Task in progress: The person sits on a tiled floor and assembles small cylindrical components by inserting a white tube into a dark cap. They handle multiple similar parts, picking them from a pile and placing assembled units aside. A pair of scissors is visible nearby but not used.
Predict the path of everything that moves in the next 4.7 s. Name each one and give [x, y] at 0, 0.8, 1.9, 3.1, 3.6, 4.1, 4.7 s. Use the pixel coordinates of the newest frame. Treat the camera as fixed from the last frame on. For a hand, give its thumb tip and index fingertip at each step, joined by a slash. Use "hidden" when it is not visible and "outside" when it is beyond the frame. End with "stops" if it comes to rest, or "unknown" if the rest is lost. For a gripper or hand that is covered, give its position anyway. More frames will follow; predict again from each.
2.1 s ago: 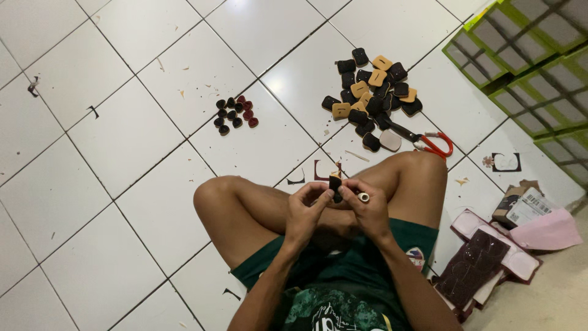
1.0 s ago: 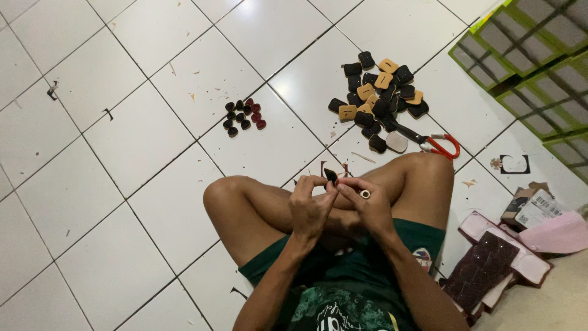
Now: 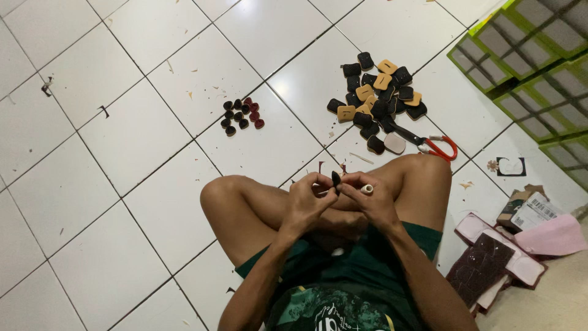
black and tan fabric bow: [336, 182] [337, 185] [346, 199] [335, 181] [332, 178] [337, 182] [341, 182]
left hand: [335, 189]/[332, 184] [333, 189]/[327, 185] [337, 208]/[346, 197] [335, 185]/[328, 184] [332, 182]/[325, 179] [335, 186]/[334, 183] [339, 193]/[338, 184]
right hand: [342, 188]/[338, 181] [343, 197]/[344, 171] [351, 201]/[349, 191] [343, 188]/[340, 180] [342, 187]/[338, 181] [344, 190]/[338, 182] [348, 186]/[345, 182]

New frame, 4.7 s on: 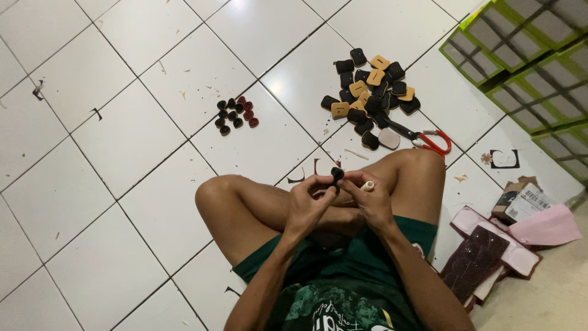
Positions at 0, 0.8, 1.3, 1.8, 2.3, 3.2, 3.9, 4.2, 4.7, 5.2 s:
black and tan fabric bow: [336, 178] [338, 193] [345, 196] [342, 201] [364, 199] [349, 185] [333, 171] [331, 169] [336, 172] [346, 196]
white thread spool tube: [368, 186] [363, 205] [367, 207] [364, 211] [416, 176] [368, 212] [367, 210] [372, 218] [380, 221] [377, 222]
left hand: [335, 189]/[334, 181] [339, 198]/[332, 188] [344, 206]/[343, 186] [339, 210]/[335, 192] [361, 203]/[360, 197] [350, 190]/[348, 177] [320, 171]/[331, 173] [318, 169]/[326, 173] [329, 170]/[334, 174] [347, 202]/[346, 188]
right hand: [344, 182]/[340, 178] [340, 199]/[339, 182] [345, 197]/[351, 187] [342, 206]/[345, 192] [395, 164]/[381, 166] [355, 205]/[357, 195] [346, 203]/[347, 195] [349, 207]/[351, 200] [357, 209]/[355, 201] [357, 215]/[353, 208]

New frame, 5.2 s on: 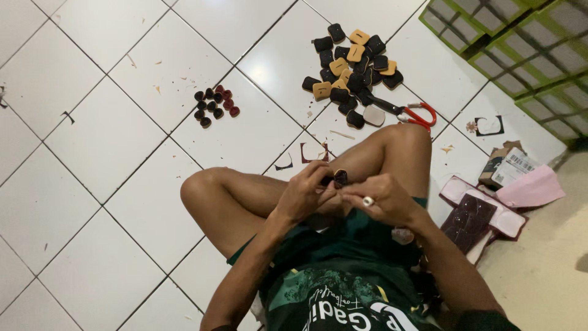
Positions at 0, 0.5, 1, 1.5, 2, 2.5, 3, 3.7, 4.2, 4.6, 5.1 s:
black and tan fabric bow: [335, 178] [330, 177] [339, 228] [326, 163] [318, 185] [324, 163] [331, 167] [340, 160] [324, 161] [323, 161] [329, 167]
white thread spool tube: [367, 201] [356, 195] [348, 186] [335, 188] [329, 198] [355, 172] [353, 184] [365, 167] [357, 174] [351, 181] [358, 165]
left hand: [336, 184]/[334, 171] [332, 183]/[330, 172] [336, 230]/[344, 212] [324, 170]/[314, 143] [329, 194]/[331, 158] [325, 171]/[315, 169] [330, 175]/[320, 168] [328, 174]/[336, 164] [323, 169]/[323, 160] [319, 166]/[318, 161] [324, 176]/[321, 160]
right hand: [348, 196]/[344, 190] [340, 190]/[337, 182] [333, 184]/[341, 189] [336, 192]/[338, 181] [335, 201]/[324, 189] [346, 176]/[339, 161] [339, 178]/[336, 171] [350, 163]/[343, 168] [339, 172]/[333, 169] [339, 172]/[331, 167] [338, 164]/[333, 159]

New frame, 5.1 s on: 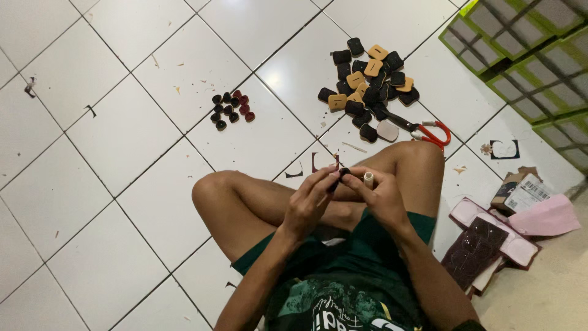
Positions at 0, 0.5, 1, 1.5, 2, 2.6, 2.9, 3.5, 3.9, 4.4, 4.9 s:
black and tan fabric bow: [339, 177] [330, 174] [349, 159] [420, 159] [440, 161] [440, 163] [384, 157] [306, 181] [311, 171] [325, 193] [319, 178]
white thread spool tube: [368, 178] [407, 161] [424, 138] [454, 223] [434, 232] [434, 230] [456, 194] [344, 142] [357, 168] [356, 192] [356, 188]
red-handled scissors: [416, 129] [416, 129] [413, 133] [452, 210] [428, 221] [428, 220] [446, 182] [339, 146] stops
left hand: [333, 186]/[332, 170] [326, 184]/[325, 173] [341, 168]/[336, 164] [406, 171]/[401, 163] [418, 176]/[414, 169] [417, 178]/[415, 170] [369, 166]/[364, 162] [304, 188]/[304, 183] [313, 184]/[308, 176] [324, 192]/[324, 186] [317, 184]/[314, 177]
right hand: [348, 176]/[344, 170] [385, 146]/[382, 157] [408, 138]/[418, 129] [423, 209]/[445, 221] [400, 225]/[431, 229] [401, 224]/[431, 230] [420, 189]/[453, 196] [344, 148]/[345, 137] [340, 159]/[334, 171] [335, 192]/[330, 185] [335, 185]/[331, 176]

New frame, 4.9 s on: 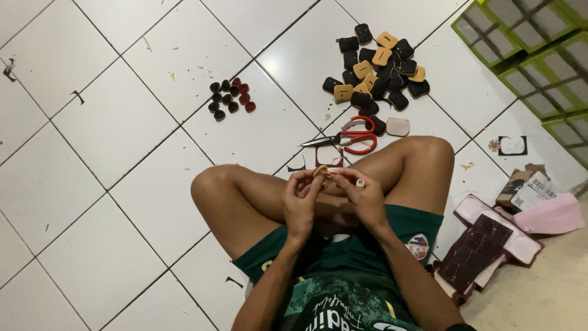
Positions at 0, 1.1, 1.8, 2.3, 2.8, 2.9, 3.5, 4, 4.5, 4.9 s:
black and tan fabric bow: [324, 175] [322, 181] [221, 88] [197, 85] stops
white thread spool tube: [360, 184] [355, 183] [352, 189] [337, 183] [368, 157] [366, 161] [377, 172] [378, 188] [379, 189] [371, 190]
tan and black slotted fabric pad: [343, 93] [343, 93] [343, 93] [343, 93] [338, 138] [337, 152] [345, 166] [338, 174] [339, 178] [336, 181]
left hand: [320, 179]/[318, 172] [321, 181]/[322, 179] [229, 81]/[221, 82] [343, 97]/[334, 89] [332, 143]/[330, 130] [328, 164]/[325, 138] [338, 179]/[337, 161] [328, 185]/[328, 173] [333, 185]/[323, 177] [333, 185]/[318, 164]
right hand: [338, 180]/[335, 170] [333, 187]/[329, 175] [333, 188]/[330, 181] [322, 173]/[320, 187] [346, 152]/[349, 136] [345, 152]/[346, 142] [355, 166]/[350, 156] [352, 181]/[351, 170] [352, 179]/[353, 174] [347, 188]/[344, 178]

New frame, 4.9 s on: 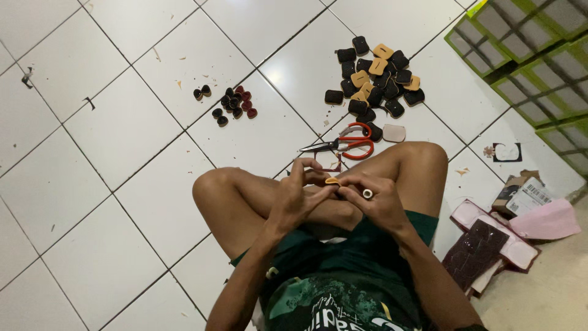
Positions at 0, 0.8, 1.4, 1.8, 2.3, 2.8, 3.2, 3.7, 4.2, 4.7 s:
white thread spool tube: [367, 193] [367, 188] [354, 197] [356, 193] [359, 186] [357, 183] [358, 180] [359, 189] [363, 193] [370, 181]
tan and black slotted fabric pad: [333, 183] [338, 182] [324, 175] [323, 173] [331, 182] [331, 180] [332, 174] [334, 181] [338, 186] [342, 181]
left hand: [330, 187]/[316, 167] [333, 187]/[333, 182] [324, 178]/[318, 178] [324, 177]/[318, 177] [327, 184]/[325, 182] [328, 185]/[326, 181] [332, 185]/[330, 178] [331, 190]/[324, 183] [338, 194]/[334, 179] [335, 192]/[329, 175]
right hand: [344, 191]/[341, 181] [345, 184]/[339, 178] [335, 187]/[334, 176] [334, 186]/[331, 175] [336, 187]/[328, 182] [336, 185]/[328, 178] [339, 180]/[335, 174] [340, 195]/[342, 163] [341, 192]/[342, 180] [348, 185]/[353, 177]

